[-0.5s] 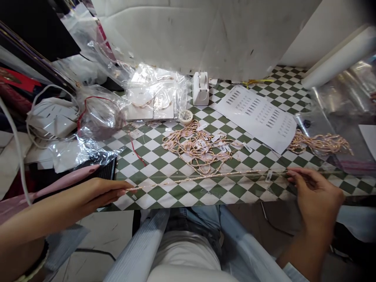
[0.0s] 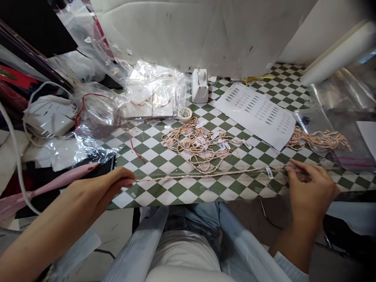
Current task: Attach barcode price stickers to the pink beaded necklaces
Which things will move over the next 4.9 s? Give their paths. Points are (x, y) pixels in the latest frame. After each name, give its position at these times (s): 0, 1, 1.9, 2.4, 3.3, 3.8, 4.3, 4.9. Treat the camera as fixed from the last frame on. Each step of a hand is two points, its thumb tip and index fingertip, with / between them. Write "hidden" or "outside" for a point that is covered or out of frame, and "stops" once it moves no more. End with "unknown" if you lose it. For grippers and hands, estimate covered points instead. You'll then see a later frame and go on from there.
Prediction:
pink beaded necklace with barcode tag: (211, 175) (225, 167) (264, 174) (268, 181) (268, 180) (262, 181) (258, 180) (258, 181)
left hand: (128, 184)/(133, 182) (226, 158)/(230, 156) (274, 172)/(263, 177) (287, 179)/(268, 181) (260, 174)/(256, 172) (248, 168)/(246, 172) (249, 171)/(248, 174) (250, 168)/(251, 173)
right hand: (287, 166)/(291, 160) (227, 166)/(226, 160) (259, 178)/(267, 173) (265, 182)/(273, 177) (277, 172)/(277, 171) (277, 172)/(278, 171) (263, 172)/(264, 174) (261, 176)/(264, 176)

